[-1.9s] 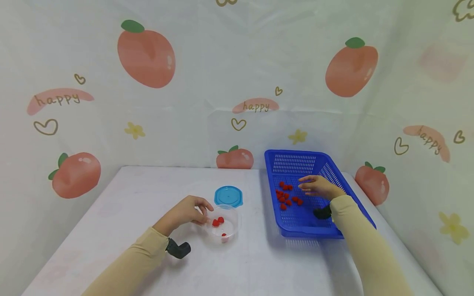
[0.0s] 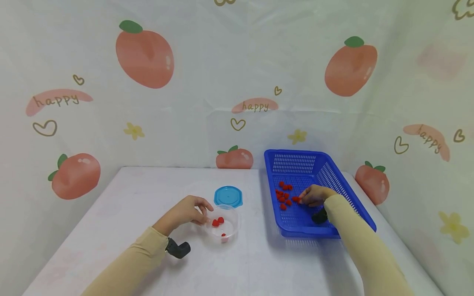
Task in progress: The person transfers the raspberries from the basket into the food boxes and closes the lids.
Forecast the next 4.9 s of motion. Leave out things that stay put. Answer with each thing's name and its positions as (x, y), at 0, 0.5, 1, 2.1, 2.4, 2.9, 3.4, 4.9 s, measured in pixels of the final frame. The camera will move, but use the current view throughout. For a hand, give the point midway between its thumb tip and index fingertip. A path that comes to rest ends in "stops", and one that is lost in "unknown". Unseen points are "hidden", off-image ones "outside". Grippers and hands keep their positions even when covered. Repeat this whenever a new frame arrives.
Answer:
red raspberry: (299, 201) (300, 193) (299, 172) (282, 156) (266, 167) (242, 194) (232, 216) (231, 226)
right hand: (300, 204) (299, 195) (296, 175) (280, 158) (263, 169) (236, 197) (227, 219) (227, 222)

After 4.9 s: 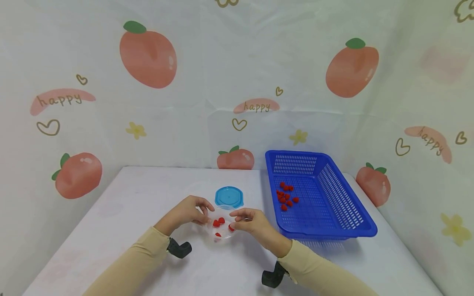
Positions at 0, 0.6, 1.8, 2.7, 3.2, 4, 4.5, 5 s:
red raspberry: (295, 200) (295, 200) (295, 200) (295, 200) (296, 200) (296, 193) (300, 175) (299, 165)
right hand: (228, 222) (229, 221) (286, 155) (293, 191) (294, 201) (295, 197) (298, 177) (297, 166)

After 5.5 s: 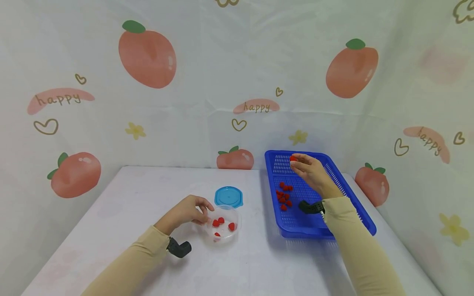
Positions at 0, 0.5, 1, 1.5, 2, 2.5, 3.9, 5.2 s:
red raspberry: (293, 159) (277, 164) (258, 179) (238, 203) (232, 218) (231, 220) (225, 230) (225, 230)
right hand: (291, 160) (275, 166) (254, 181) (233, 206) (227, 221) (227, 223) (233, 207) (290, 169)

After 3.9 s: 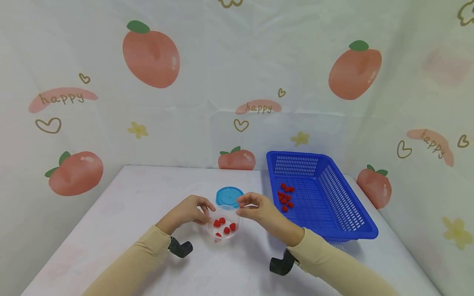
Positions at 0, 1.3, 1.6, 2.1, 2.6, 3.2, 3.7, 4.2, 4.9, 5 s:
red raspberry: (290, 205) (290, 205) (290, 205) (290, 205) (290, 205) (290, 204) (291, 202) (293, 188) (294, 163) (293, 162)
right hand: (234, 208) (291, 170) (290, 183) (288, 199) (289, 206) (288, 208) (289, 207) (290, 190) (291, 164) (291, 162)

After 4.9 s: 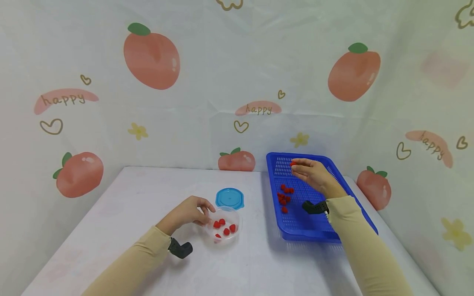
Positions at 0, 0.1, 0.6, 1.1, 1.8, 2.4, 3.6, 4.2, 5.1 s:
red raspberry: (293, 164) (292, 163) (279, 163) (261, 176) (237, 208) (234, 220) (224, 227) stops
right hand: (291, 165) (290, 163) (278, 164) (259, 177) (233, 211) (230, 222) (231, 222) (252, 182) (287, 173)

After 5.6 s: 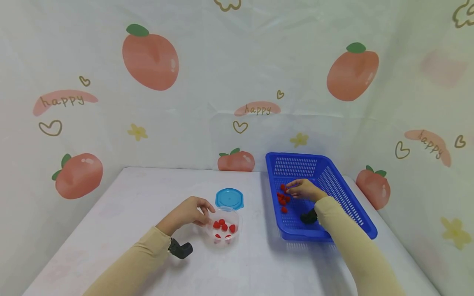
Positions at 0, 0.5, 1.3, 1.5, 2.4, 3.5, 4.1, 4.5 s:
red raspberry: (287, 200) (288, 199) (288, 200) (289, 198) (294, 163) (267, 171) (239, 203) (235, 217)
right hand: (286, 192) (286, 202) (287, 203) (288, 202) (291, 164) (264, 173) (235, 207) (231, 221)

